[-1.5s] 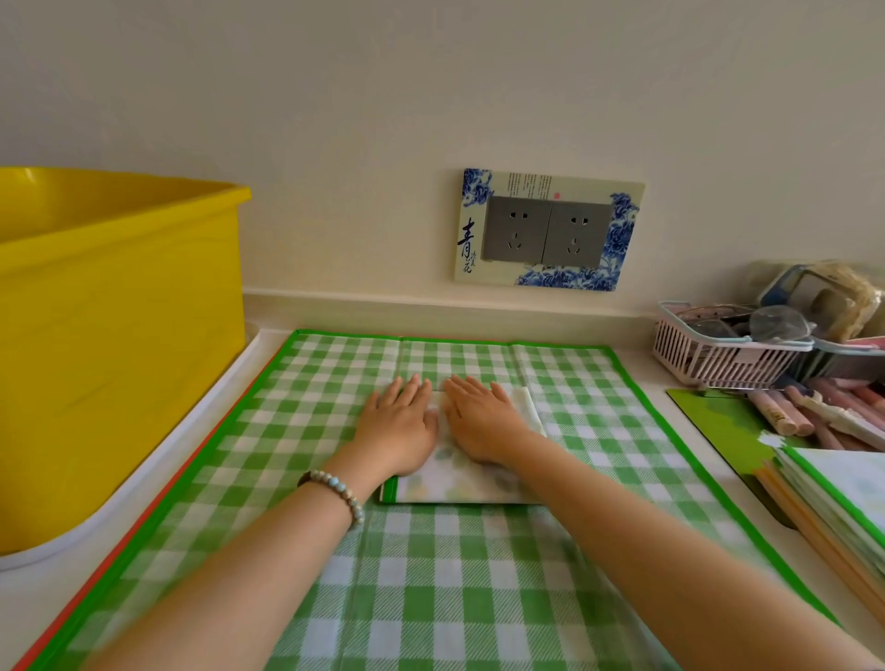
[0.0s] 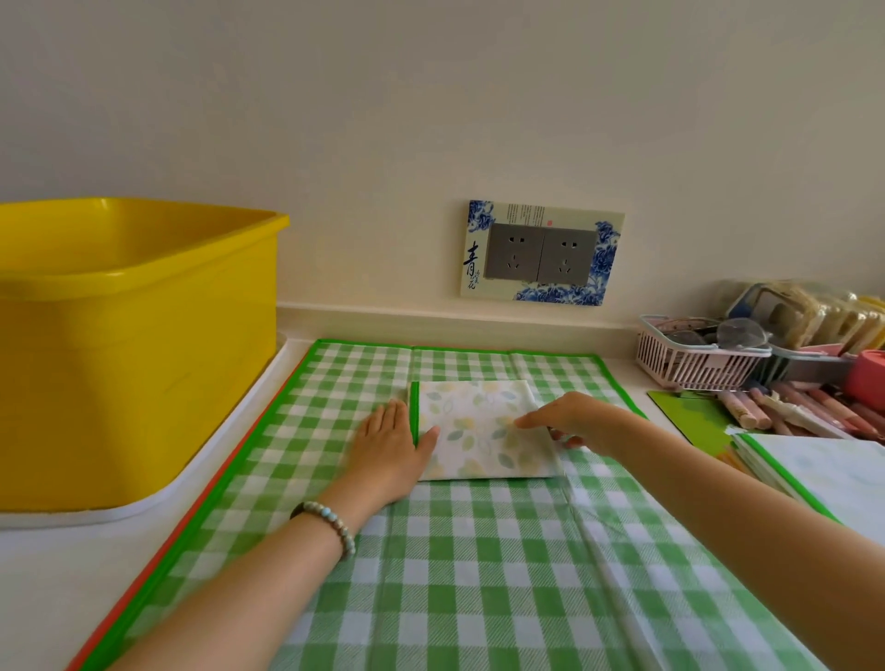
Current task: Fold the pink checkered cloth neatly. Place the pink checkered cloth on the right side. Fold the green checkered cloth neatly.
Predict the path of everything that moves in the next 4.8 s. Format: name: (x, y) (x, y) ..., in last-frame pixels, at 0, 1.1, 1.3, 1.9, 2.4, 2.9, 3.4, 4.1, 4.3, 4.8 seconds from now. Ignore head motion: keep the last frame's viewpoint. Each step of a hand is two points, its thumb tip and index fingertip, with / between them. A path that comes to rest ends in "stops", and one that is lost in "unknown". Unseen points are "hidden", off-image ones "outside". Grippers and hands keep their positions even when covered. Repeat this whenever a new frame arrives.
leaf-patterned cloth with green trim: (484, 429) (734, 370) (798, 412) (824, 492) (822, 498) (829, 470) stops
green and white checkered cloth: (449, 498) (449, 498) (449, 498) (449, 498) (449, 498) (449, 498) (449, 498) (477, 480) (471, 482) (483, 442)
left hand: (432, 426)/(398, 397) (682, 362)/(686, 368) (764, 406)/(774, 410) (806, 485)/(791, 482) (811, 486)/(773, 482) (709, 445)/(683, 437) (517, 575)/(512, 507) outside/(439, 639) (398, 647)/(388, 638) (415, 400)/(408, 392)
right hand: (513, 424)/(535, 428) (830, 371)/(809, 351) outside/(880, 394) outside outside (856, 416)/(862, 357) (581, 589)/(563, 510) outside/(569, 663) (656, 657)/(627, 649) (572, 418)/(571, 407)

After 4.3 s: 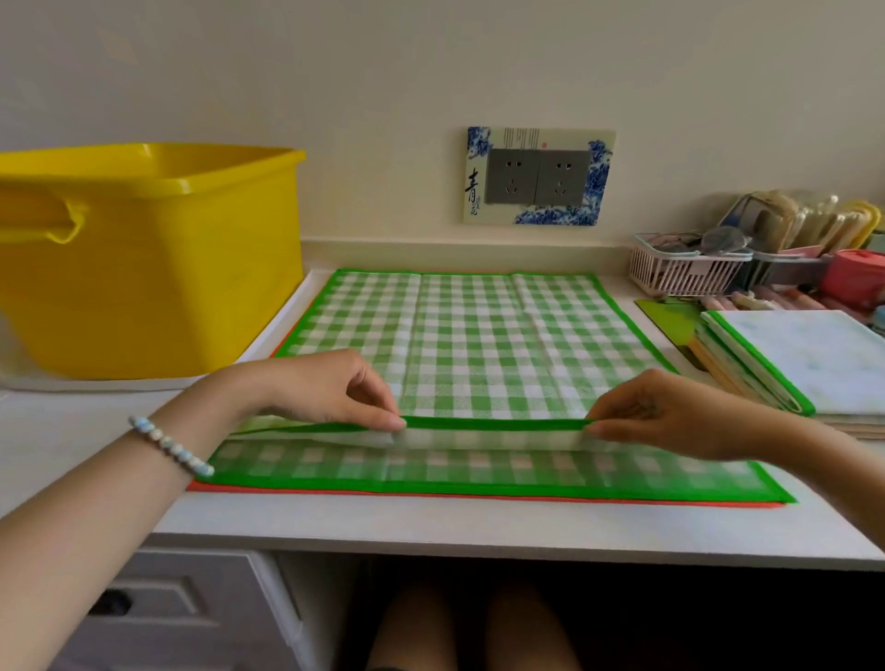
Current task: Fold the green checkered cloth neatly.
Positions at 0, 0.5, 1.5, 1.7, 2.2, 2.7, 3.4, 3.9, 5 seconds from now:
green and white checkered cloth: (467, 357) (483, 345) (474, 352) (471, 342) (471, 350) (466, 347) (472, 347) (469, 347) (471, 339)
left hand: (407, 429)/(402, 436) (419, 291)/(414, 287) (455, 349)/(443, 324) (455, 347)/(441, 324) (457, 354)/(440, 326) (468, 365)/(441, 325) (409, 364)/(403, 330) (408, 363)/(408, 328) (409, 330)/(377, 351)
right hand: (590, 435)/(575, 442) (550, 302)/(551, 295) (466, 317)/(466, 307) (455, 334)/(452, 320) (530, 340)/(534, 319) (525, 340)/(524, 317) (480, 360)/(472, 334) (479, 362)/(471, 334) (543, 344)/(532, 353)

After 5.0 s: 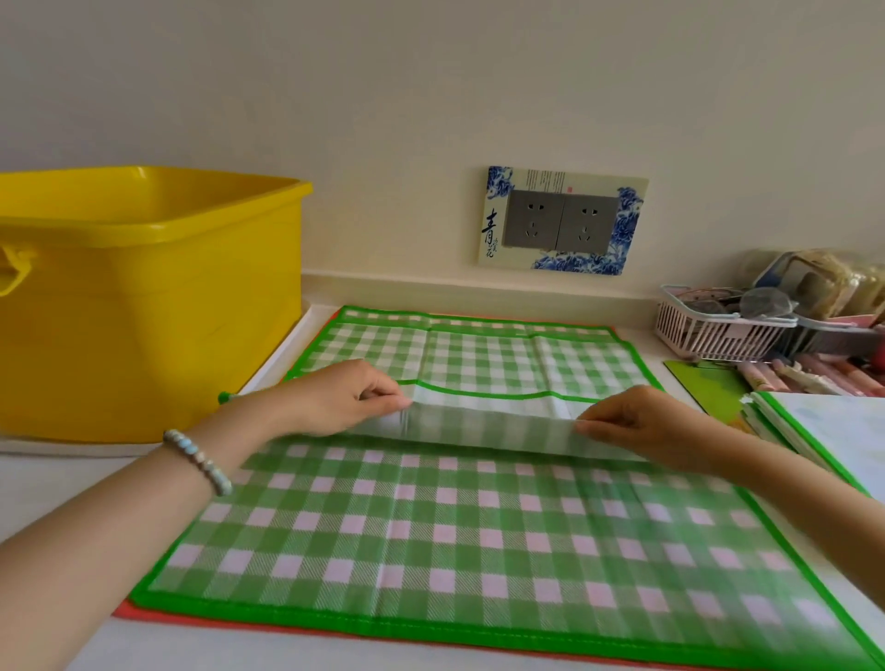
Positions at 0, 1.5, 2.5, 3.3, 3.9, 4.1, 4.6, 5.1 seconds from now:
green and white checkered cloth: (481, 394) (478, 392) (475, 393) (480, 388) (481, 391) (474, 392) (472, 395) (464, 410)
left hand: (414, 401)/(375, 422) (471, 413)/(465, 375) (480, 425)/(460, 372) (485, 428)/(465, 375) (373, 421)/(375, 378) (384, 397)/(378, 381) (478, 368)/(460, 354) (473, 359)/(468, 359)
right hand: (573, 430)/(558, 437) (529, 352)/(527, 344) (592, 405)/(595, 379) (493, 413)/(493, 383) (495, 415)/(491, 383) (492, 416)/(490, 383) (496, 407)/(504, 375) (510, 395)/(508, 379)

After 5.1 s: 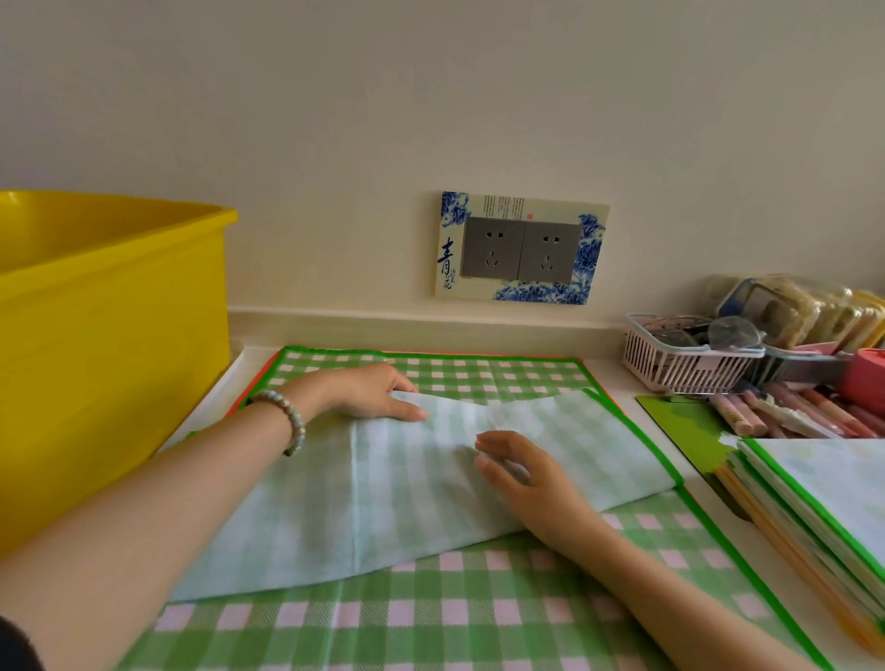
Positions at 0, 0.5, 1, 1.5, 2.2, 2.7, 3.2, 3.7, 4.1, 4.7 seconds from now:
green and white checkered cloth: (422, 481) (401, 505) (461, 531) (461, 553) (464, 559) (466, 504) (455, 464) (457, 465) (452, 475) (454, 479)
left hand: (431, 414)/(426, 411) (357, 388)/(369, 380) (394, 481)/(383, 429) outside/(397, 541) outside/(394, 566) outside/(396, 546) (395, 521)/(364, 449) (449, 591)/(462, 530) (450, 603)/(461, 532) (424, 628)/(440, 542)
right hand: (475, 459)/(473, 438) (491, 451)/(485, 455) (508, 519)/(503, 498) (571, 519)/(533, 488) (581, 626)/(523, 586) (558, 535)/(542, 554) (516, 479)/(533, 495) (510, 479)/(527, 463) (486, 621)/(448, 532) (591, 615)/(540, 542)

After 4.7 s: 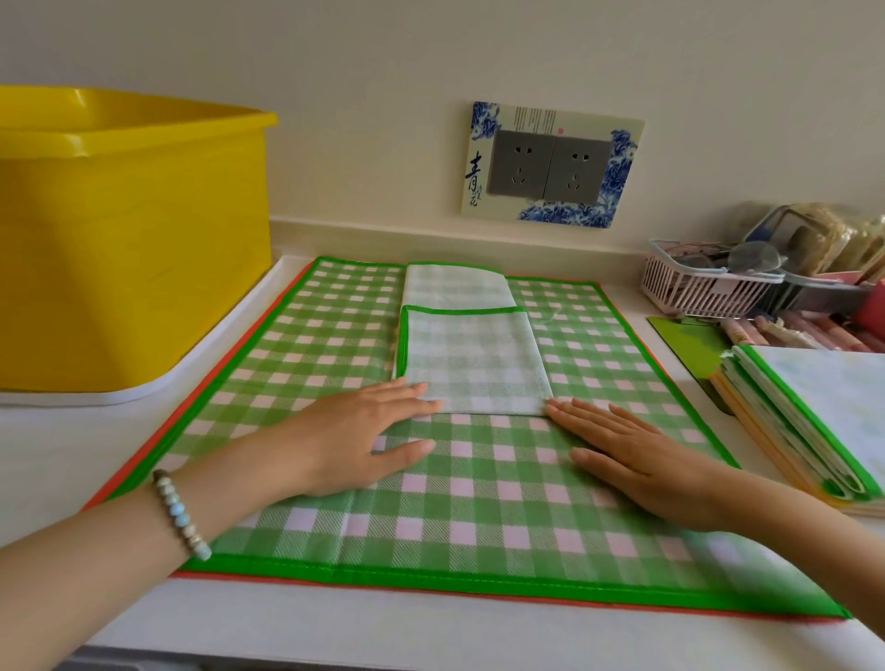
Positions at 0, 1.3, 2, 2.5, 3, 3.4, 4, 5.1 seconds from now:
green and white checkered cloth: (467, 346) (472, 402) (465, 419) (473, 318) (463, 350) (467, 353) (453, 355) (456, 365)
left hand: (436, 449)/(453, 401) (351, 416)/(441, 395) (355, 421)/(420, 385) (410, 381)/(400, 379) (421, 356)/(418, 302) (427, 342)/(434, 318) (429, 342)/(428, 316) (428, 324)/(423, 300)
right hand: (574, 456)/(538, 406) (572, 502)/(529, 428) (532, 474)/(499, 415) (525, 372)/(532, 384) (516, 372)/(536, 360) (514, 347)/(528, 339) (467, 348)/(480, 322) (449, 325)/(468, 304)

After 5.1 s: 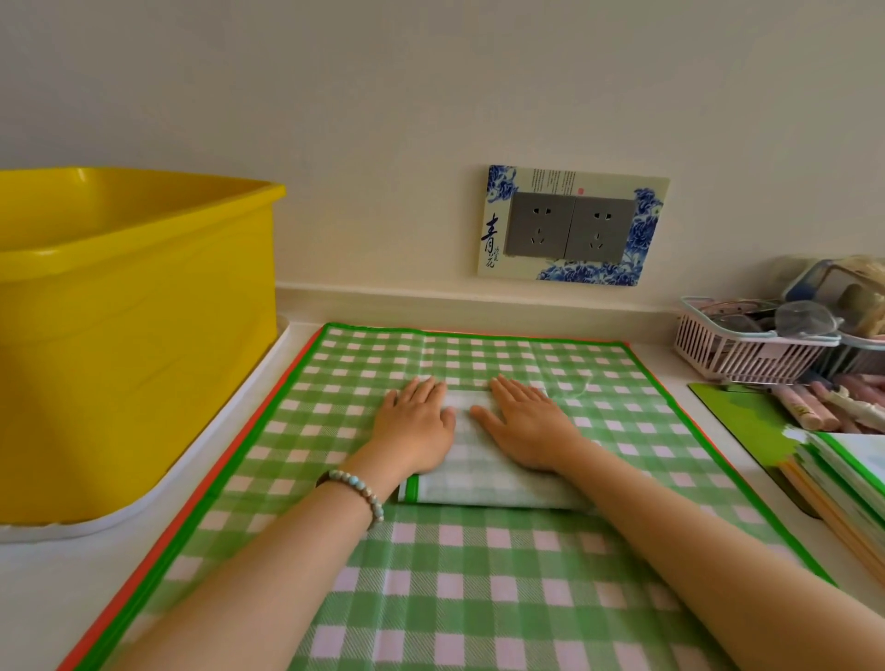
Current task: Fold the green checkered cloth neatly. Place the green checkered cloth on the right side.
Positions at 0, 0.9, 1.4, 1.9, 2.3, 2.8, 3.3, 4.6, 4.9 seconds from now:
green and white checkered cloth: (481, 450) (496, 445) (499, 439) (565, 409) outside outside outside outside outside
left hand: (449, 403)/(442, 374) (433, 427)/(403, 396) (439, 439)/(399, 398) (469, 383)/(467, 394) (666, 372)/(666, 383) outside outside (835, 477)/(748, 424) (654, 578)/(581, 472)
right hand: (472, 405)/(490, 376) (549, 418)/(560, 420) (529, 420)/(539, 419) (590, 387)/(584, 351) (842, 392)/(819, 354) outside outside outside (714, 598)/(679, 488)

